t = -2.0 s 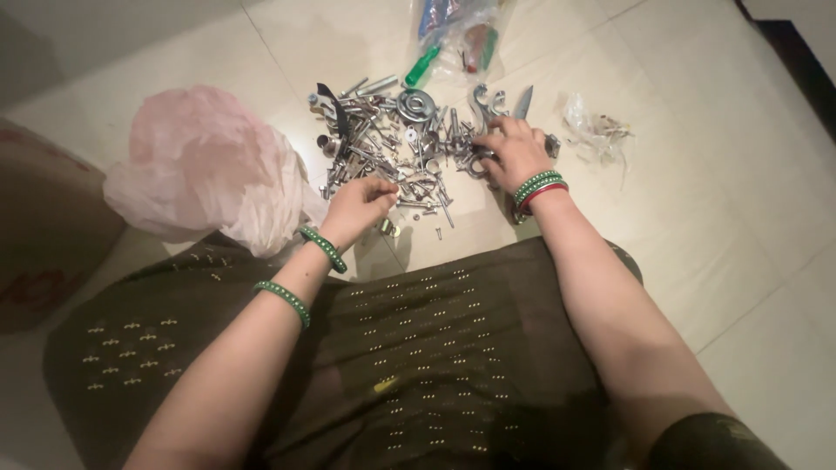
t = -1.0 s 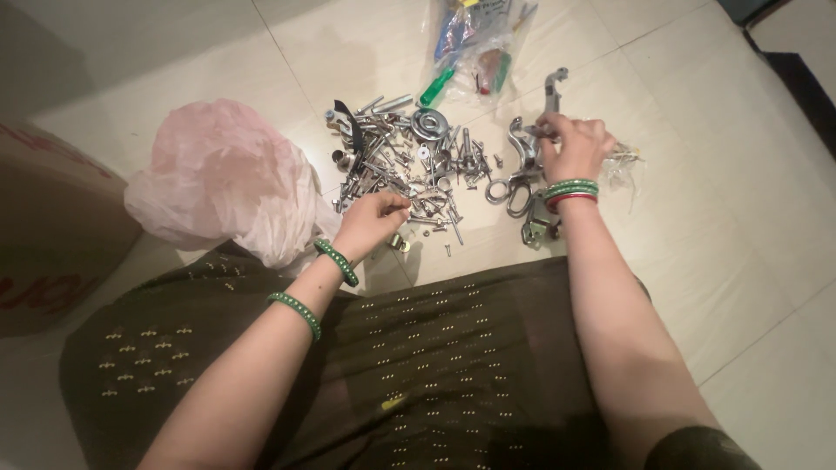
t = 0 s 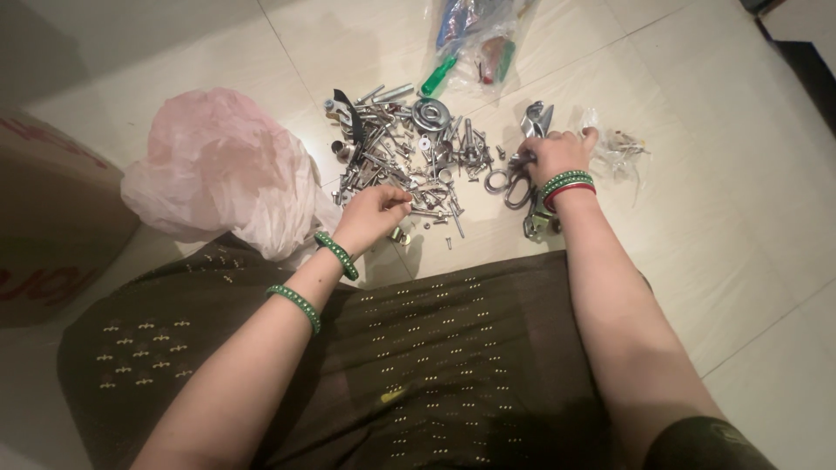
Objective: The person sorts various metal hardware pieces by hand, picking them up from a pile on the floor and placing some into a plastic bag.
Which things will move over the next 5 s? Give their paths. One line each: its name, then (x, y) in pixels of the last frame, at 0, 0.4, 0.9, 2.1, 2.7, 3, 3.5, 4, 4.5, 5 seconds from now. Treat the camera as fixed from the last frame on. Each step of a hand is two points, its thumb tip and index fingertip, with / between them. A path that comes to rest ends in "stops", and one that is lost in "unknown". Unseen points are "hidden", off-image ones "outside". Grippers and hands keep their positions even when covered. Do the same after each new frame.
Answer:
curved silver bracket: (539, 128) (521, 109) (515, 106) (534, 130) stops
small brass saddle clamp: (398, 235) (398, 235) (398, 235) (398, 235) (397, 236) (411, 237) (406, 193) hidden hidden hidden
stack of brass saddle clamps: (563, 227) (563, 227) (563, 227) (563, 227) (563, 227) (563, 227) (563, 227) (572, 215) (576, 209) (466, 222)
left hand: (407, 208)/(407, 200) (407, 208)/(407, 200) (404, 209)/(405, 201) (354, 219)/(357, 199) (363, 242)/(370, 224) (363, 245)/(367, 223) (392, 197)/(387, 184) (423, 198)/(425, 193) (418, 194)/(420, 190) (435, 208)/(441, 201)
right hand: (532, 164)/(524, 155) (520, 146)/(511, 135) (516, 144)/(508, 135) (466, 218)/(454, 205) (406, 243)/(413, 235) (413, 223)/(412, 228) (423, 199)/(421, 190) (539, 164)/(551, 151) (569, 212)/(586, 200) (489, 210)/(488, 188)

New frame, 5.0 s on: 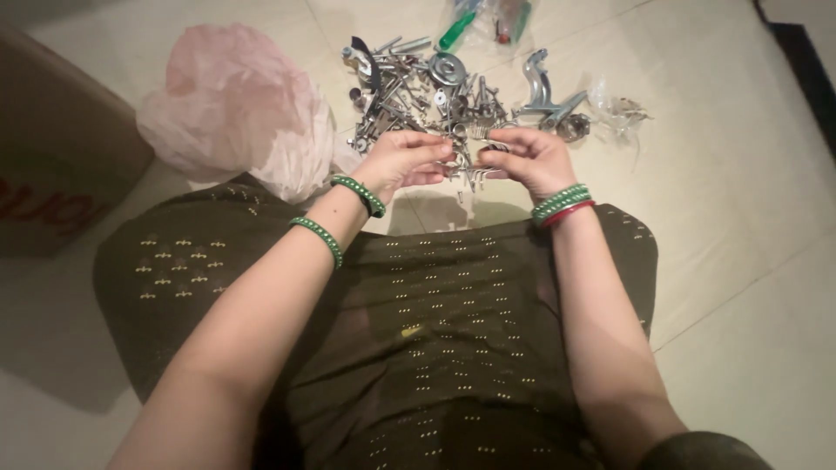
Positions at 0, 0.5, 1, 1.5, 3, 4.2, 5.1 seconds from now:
stack of brass saddle clamps: (475, 158) (456, 165) (455, 168) (458, 163) (444, 171) (443, 173) (513, 152)
left hand: (444, 148)/(447, 144) (443, 156)/(443, 153) (444, 157)/(441, 157) (448, 166)/(448, 157) (441, 175)/(434, 166) (438, 170)/(431, 170) (436, 168)/(443, 160)
right hand: (494, 155)/(493, 135) (473, 166)/(470, 147) (468, 171)/(465, 153) (471, 166)/(468, 149) (473, 168)/(456, 157) (464, 168)/(455, 155) (510, 150)/(522, 140)

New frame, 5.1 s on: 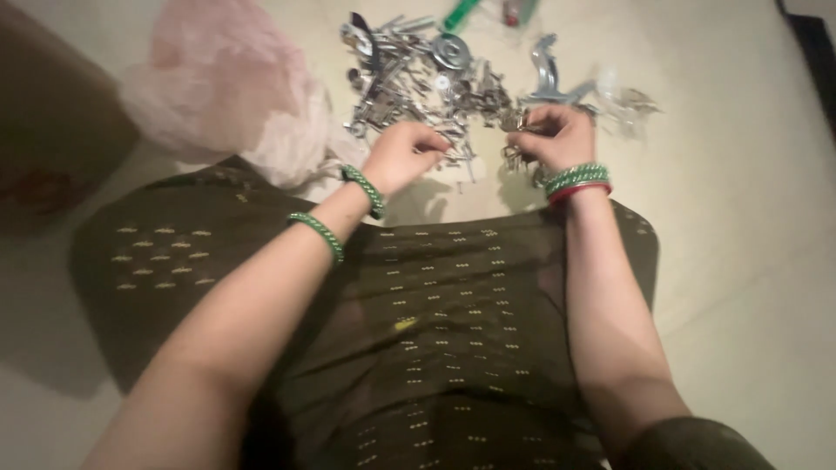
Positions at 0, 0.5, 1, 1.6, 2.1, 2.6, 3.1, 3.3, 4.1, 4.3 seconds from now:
stack of brass saddle clamps: (519, 140) (572, 164) stops
thin dark metal rod: hidden hidden hidden hidden hidden hidden (459, 97) (515, 50) (476, 166) (476, 166)
left hand: (439, 154)/(446, 146) (437, 158)/(438, 150) (431, 152)/(430, 143) (336, 75)/(330, 58) (325, 114)/(337, 100) (380, 178)/(385, 176) (377, 168)/(383, 165) stops
right hand: (515, 137)/(528, 127) (572, 159)/(586, 155) (564, 163)/(584, 145) (511, 125)/(513, 108) (436, 167)/(438, 161) (419, 139)/(416, 124) (466, 108)/(465, 97) (547, 86)/(548, 72) (487, 139)/(485, 127) (458, 125)/(456, 118)

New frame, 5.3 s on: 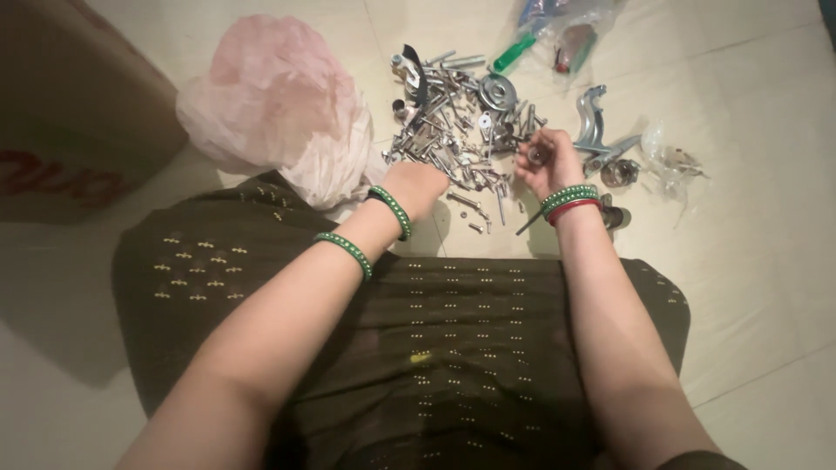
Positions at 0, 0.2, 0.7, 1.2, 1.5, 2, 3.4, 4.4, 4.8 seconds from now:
bunch of cylindrical metal fittings: (537, 155) (530, 133) (522, 150) (524, 186) (480, 155) (412, 107) (400, 102) (457, 164) (454, 174)
left hand: (426, 192)/(431, 194) (429, 191)/(433, 192) (430, 178)/(436, 180) (435, 185)/(440, 184) (431, 189)/(434, 187) (430, 185)/(430, 181) (369, 84)/(402, 86) (453, 133)/(470, 152) (454, 138)/(467, 157)
right hand: (539, 131)/(534, 136) (510, 136)/(524, 128) (532, 137)/(529, 140) (517, 143)/(518, 165) (438, 132)/(440, 125) (403, 116)/(412, 101) (421, 106)/(414, 94) (663, 199)/(657, 187) (632, 194)/(629, 187)

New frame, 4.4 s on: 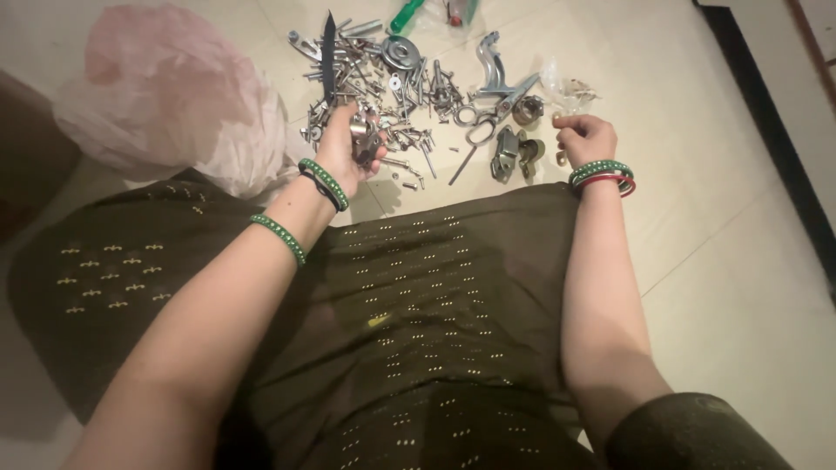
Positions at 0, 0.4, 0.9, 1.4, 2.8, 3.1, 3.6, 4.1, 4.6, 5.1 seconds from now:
bunch of cylindrical metal fittings: (364, 136) (365, 146) (364, 143) (362, 145) (368, 152) (369, 151) (397, 153) (408, 148) (419, 136) (400, 153)
left hand: (352, 104)/(374, 121) (355, 110)/(373, 127) (353, 107)/(369, 123) (351, 108)/(369, 123) (362, 116)/(379, 131) (363, 116)/(380, 133) (381, 115)/(409, 139) (393, 114)/(416, 141) (379, 116)/(399, 134) (387, 121)/(417, 151)
right hand: (565, 133)/(557, 124) (538, 135)/(535, 130) (551, 134)/(550, 116) (552, 130)/(551, 121) (535, 141)/(537, 137) (533, 122)/(536, 121) (411, 142)/(386, 156) (424, 144)/(408, 132) (435, 136)/(422, 121) (406, 161)/(397, 145)

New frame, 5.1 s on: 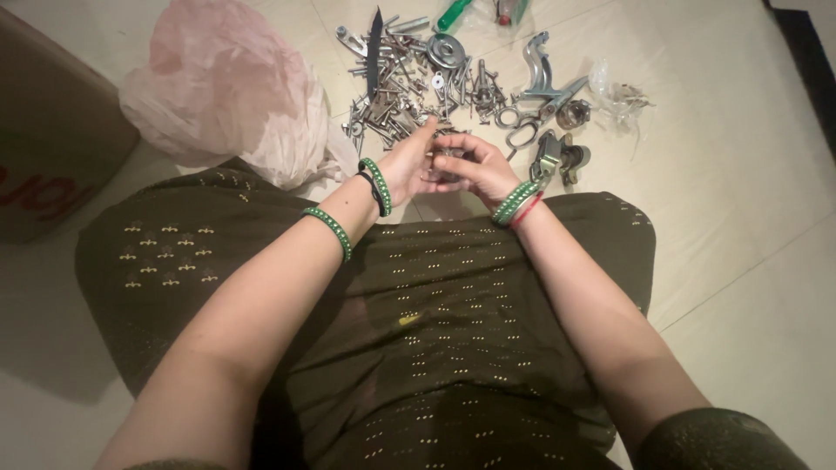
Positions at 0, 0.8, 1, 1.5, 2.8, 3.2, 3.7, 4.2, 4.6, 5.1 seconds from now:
pink plastic bag: (229, 91) (229, 91) (229, 91) (229, 91) (229, 91) (228, 96) (227, 99) (256, 106) (233, 102) (242, 105)
bunch of cylindrical metal fittings: (441, 150) (587, 132) (591, 139) (580, 149) (580, 158) stops
long silver bolt: hidden hidden hidden hidden (420, 165) (429, 171) (427, 173) (425, 157) (437, 157) hidden
left hand: (431, 118)/(458, 149) (424, 123)/(432, 140) (421, 126)/(427, 141) (424, 128)/(428, 138) (424, 211)/(404, 209) (286, 147)/(290, 128) (291, 143)/(283, 112) (378, 141)/(379, 128) (340, 136)/(329, 66) (331, 132)/(325, 98)
right hand: (447, 159)/(439, 142) (580, 114)/(583, 111) (589, 125)/(593, 128) (574, 137)/(587, 143) (440, 166)/(434, 152) (447, 167)/(443, 152) (437, 183)/(447, 178) (442, 154)/(440, 152) (449, 166)/(453, 159) (354, 155)/(358, 138)

